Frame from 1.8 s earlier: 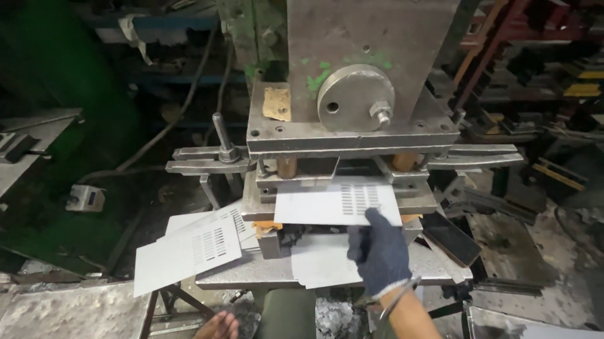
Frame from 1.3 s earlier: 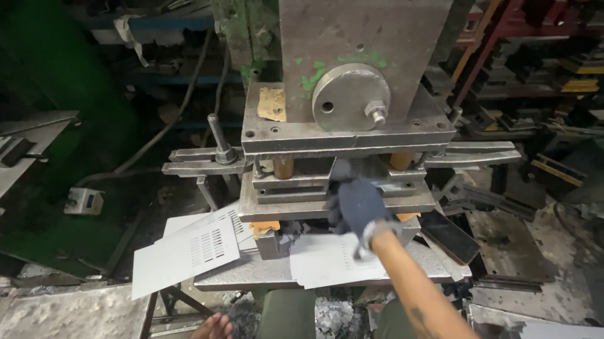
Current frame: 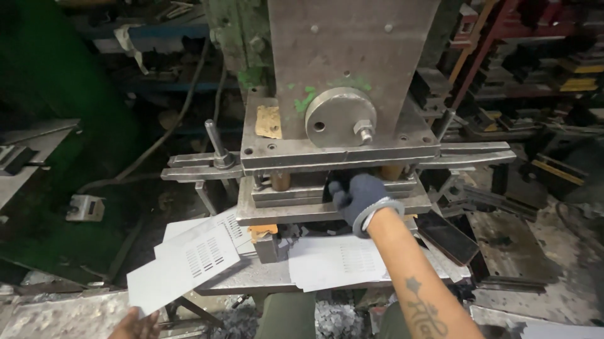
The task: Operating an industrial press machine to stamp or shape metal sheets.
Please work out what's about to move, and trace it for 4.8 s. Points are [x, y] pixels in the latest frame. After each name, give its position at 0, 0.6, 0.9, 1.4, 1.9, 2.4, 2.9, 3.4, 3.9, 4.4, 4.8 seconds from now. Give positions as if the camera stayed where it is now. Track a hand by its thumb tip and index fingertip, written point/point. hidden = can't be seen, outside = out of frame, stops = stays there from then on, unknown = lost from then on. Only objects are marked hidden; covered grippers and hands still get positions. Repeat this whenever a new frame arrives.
slotted metal sheet: [347, 177] [335, 255] [334, 258] [334, 258] [334, 258] [334, 258] hidden hidden hidden hidden hidden
slotted metal sheet: [185, 268] [261, 240] [323, 217] [347, 171] [344, 173] [348, 174] [330, 253] [314, 262] stops
slotted metal sheet: hidden hidden [198, 244] [198, 244] [198, 244] [201, 254] [175, 273] [317, 202] [321, 202] [355, 183] [345, 174]
right hand: [350, 178]/[342, 171] [354, 270]/[347, 284] [346, 263]/[339, 270] [342, 181]/[338, 193] [344, 190]/[347, 192] [348, 176]/[344, 172] [358, 272]/[347, 285] [339, 222]/[328, 234] [333, 247]/[323, 243] [346, 197]/[338, 204] [350, 189]/[353, 192]

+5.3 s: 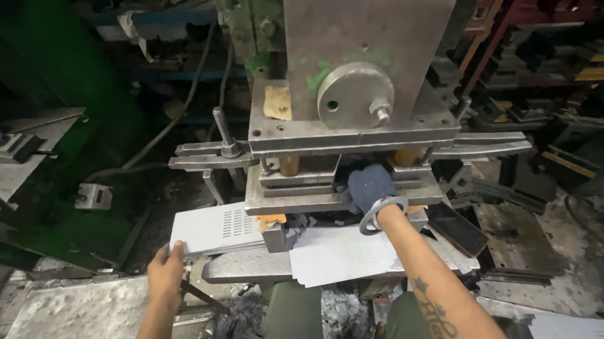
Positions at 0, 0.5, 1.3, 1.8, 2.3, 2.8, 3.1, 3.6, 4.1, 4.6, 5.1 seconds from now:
slotted metal sheet: [357, 168] [366, 168] [344, 258] [344, 258] [344, 258] [344, 258] hidden hidden hidden hidden hidden
slotted metal sheet: [217, 228] [196, 238] [349, 208] [358, 167] [357, 167] [365, 171] [353, 221] [347, 259] stops
slotted metal sheet: hidden [222, 227] [222, 227] [222, 227] [222, 227] [221, 232] [159, 259] [340, 217] [358, 166] [357, 165] [362, 171]
left hand: [178, 243]/[174, 244] [144, 262]/[149, 263] [278, 221]/[290, 220] [250, 244]/[262, 240] [157, 249]/[149, 253] [163, 247]/[169, 253] [95, 288]/[108, 292] [268, 226]/[282, 229] [247, 239]/[259, 234] [163, 247]/[153, 250] [164, 242]/[167, 252]
right hand: [356, 189]/[362, 197] [361, 159]/[356, 160] [351, 244]/[343, 249] [354, 180]/[357, 188] [352, 182]/[356, 185] [349, 175]/[346, 181] [372, 245]/[358, 261] [360, 246]/[348, 253] [357, 178]/[360, 184] [355, 179]/[355, 187] [355, 180]/[359, 180]

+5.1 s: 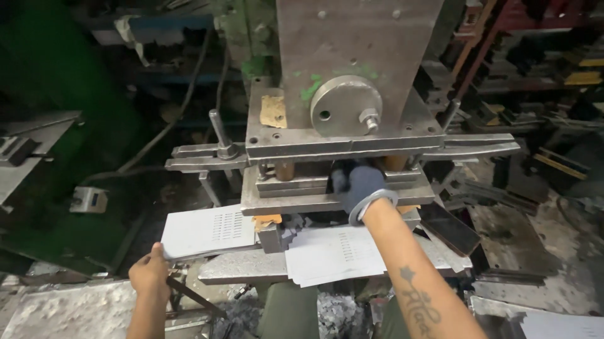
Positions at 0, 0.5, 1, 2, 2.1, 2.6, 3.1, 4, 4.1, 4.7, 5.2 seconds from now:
slotted metal sheet: [351, 169] [338, 233] [334, 248] [329, 251] [329, 251] [329, 251] [329, 251] hidden hidden hidden hidden
slotted metal sheet: [210, 231] [197, 241] [227, 243] [347, 167] [349, 164] [347, 169] [335, 188] [333, 252] stops
slotted metal sheet: hidden hidden hidden [201, 244] [201, 244] [200, 244] [182, 261] [351, 163] [351, 160] [345, 162] [350, 167]
slotted metal sheet: hidden hidden hidden hidden hidden hidden [205, 225] [205, 225] [205, 225] [203, 233] [196, 237]
left hand: [156, 245]/[160, 255] [147, 271]/[162, 281] [157, 269]/[171, 268] [190, 308]/[201, 304] [179, 302]/[189, 303] [147, 284]/[166, 286] [138, 293]/[144, 289] [265, 215]/[282, 213] [254, 228]/[270, 225] [159, 254]/[153, 260] [150, 275]/[153, 273]
right hand: [346, 179]/[350, 179] [362, 252]/[342, 270] [348, 274]/[343, 293] [348, 178]/[352, 183] [348, 174]/[350, 183] [345, 183]/[349, 186] [353, 200]/[342, 214] [336, 173]/[331, 184] [337, 171]/[332, 187] [346, 179]/[349, 181] [349, 166]/[344, 164]

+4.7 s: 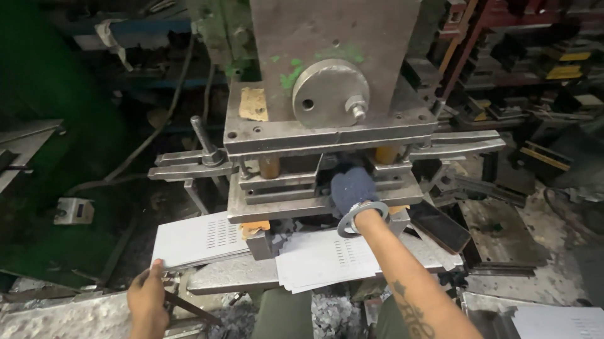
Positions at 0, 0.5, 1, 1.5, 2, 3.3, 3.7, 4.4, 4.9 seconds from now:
slotted metal sheet: [340, 168] [344, 173] [341, 250] [321, 260] [321, 260] [321, 260] [321, 260] [321, 260] hidden
slotted metal sheet: [199, 240] [192, 244] [181, 271] [341, 198] [361, 183] [345, 168] [344, 167] [343, 170] [338, 252]
slotted metal sheet: hidden hidden [193, 236] [193, 236] [193, 236] [193, 236] [184, 249] [181, 270] [250, 245]
left hand: [155, 262]/[150, 269] [146, 283]/[150, 282] [131, 306]/[141, 299] [271, 212]/[283, 213] [239, 283]/[249, 282] [153, 258]/[146, 263] [137, 276]/[146, 277] [146, 304]/[148, 304] [180, 277]/[193, 274]
right hand: [342, 184]/[345, 186] [344, 171]/[339, 170] [360, 273]/[352, 283] [335, 218]/[328, 224] [358, 195]/[346, 199] [341, 185]/[344, 191] [340, 187]/[344, 191] [344, 174]/[338, 176] [354, 271]/[342, 284]

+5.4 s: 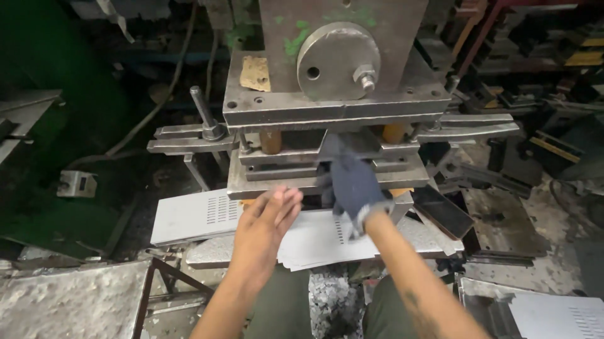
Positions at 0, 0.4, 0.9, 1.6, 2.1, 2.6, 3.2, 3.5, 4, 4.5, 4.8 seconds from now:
slotted metal sheet: [347, 151] [341, 147] [342, 158] [335, 208] [329, 235] [329, 235] [329, 235] [329, 235] [329, 235] hidden hidden
slotted metal sheet: [196, 217] [196, 217] [195, 217] [155, 259] [317, 204] [350, 140] [344, 143] [345, 146] [346, 150] [323, 231] [330, 236]
slotted metal sheet: hidden hidden hidden [193, 211] [193, 211] [193, 211] [200, 214] [197, 217] [193, 222] [146, 260] [220, 234]
left hand: [272, 193]/[284, 189] [155, 229]/[154, 226] [146, 235]/[150, 242] [106, 302]/[115, 288] [245, 227]/[260, 224] [262, 213]/[275, 210] [153, 233]/[144, 235] [153, 239]/[152, 241] [146, 256]/[160, 255] [108, 280]/[115, 275] [153, 257]/[163, 255]
right hand: [335, 163]/[327, 165] [345, 170]/[348, 173] [343, 168]/[345, 173] [355, 229]/[347, 243] [343, 248]/[339, 253] [341, 156]/[345, 162] [342, 159]/[341, 171] [345, 165]/[348, 169] [343, 152]/[337, 160] [349, 245]/[336, 260] [349, 250]/[341, 266]

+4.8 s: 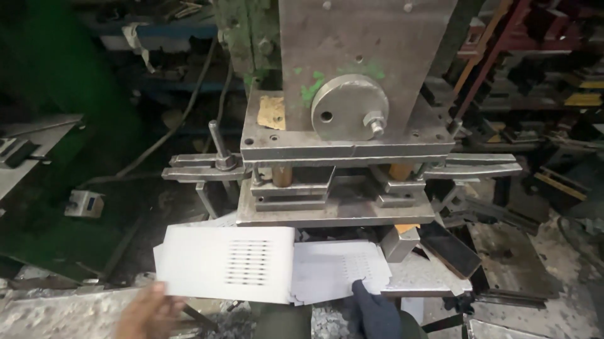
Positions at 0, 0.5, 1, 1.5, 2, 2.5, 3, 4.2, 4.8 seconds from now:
slotted metal sheet: [228, 263] [348, 187] [354, 179] [356, 181] [350, 185] [342, 259] [334, 271] [334, 271] hidden
slotted metal sheet: [160, 258] [160, 258] [160, 258] [206, 247] [190, 271] [190, 272] [348, 198] [360, 182] [347, 244]
slotted metal sheet: hidden hidden hidden hidden [199, 236] [199, 236] [199, 236] [197, 246] [159, 286]
left hand: [161, 283]/[170, 281] [288, 222]/[300, 220] [207, 297]/[217, 298] [158, 284]/[164, 283] [140, 307]/[147, 307] [135, 311]/[145, 296] [283, 219]/[295, 219] [147, 268]/[152, 270] [125, 313]/[136, 301]
right hand: [357, 285]/[348, 302] [343, 209]/[334, 212] [352, 189]/[352, 199] [351, 189]/[350, 199] [351, 183]/[344, 177] [366, 280]/[354, 285] [349, 230]/[342, 229] [355, 189]/[356, 199] [365, 263]/[348, 277]

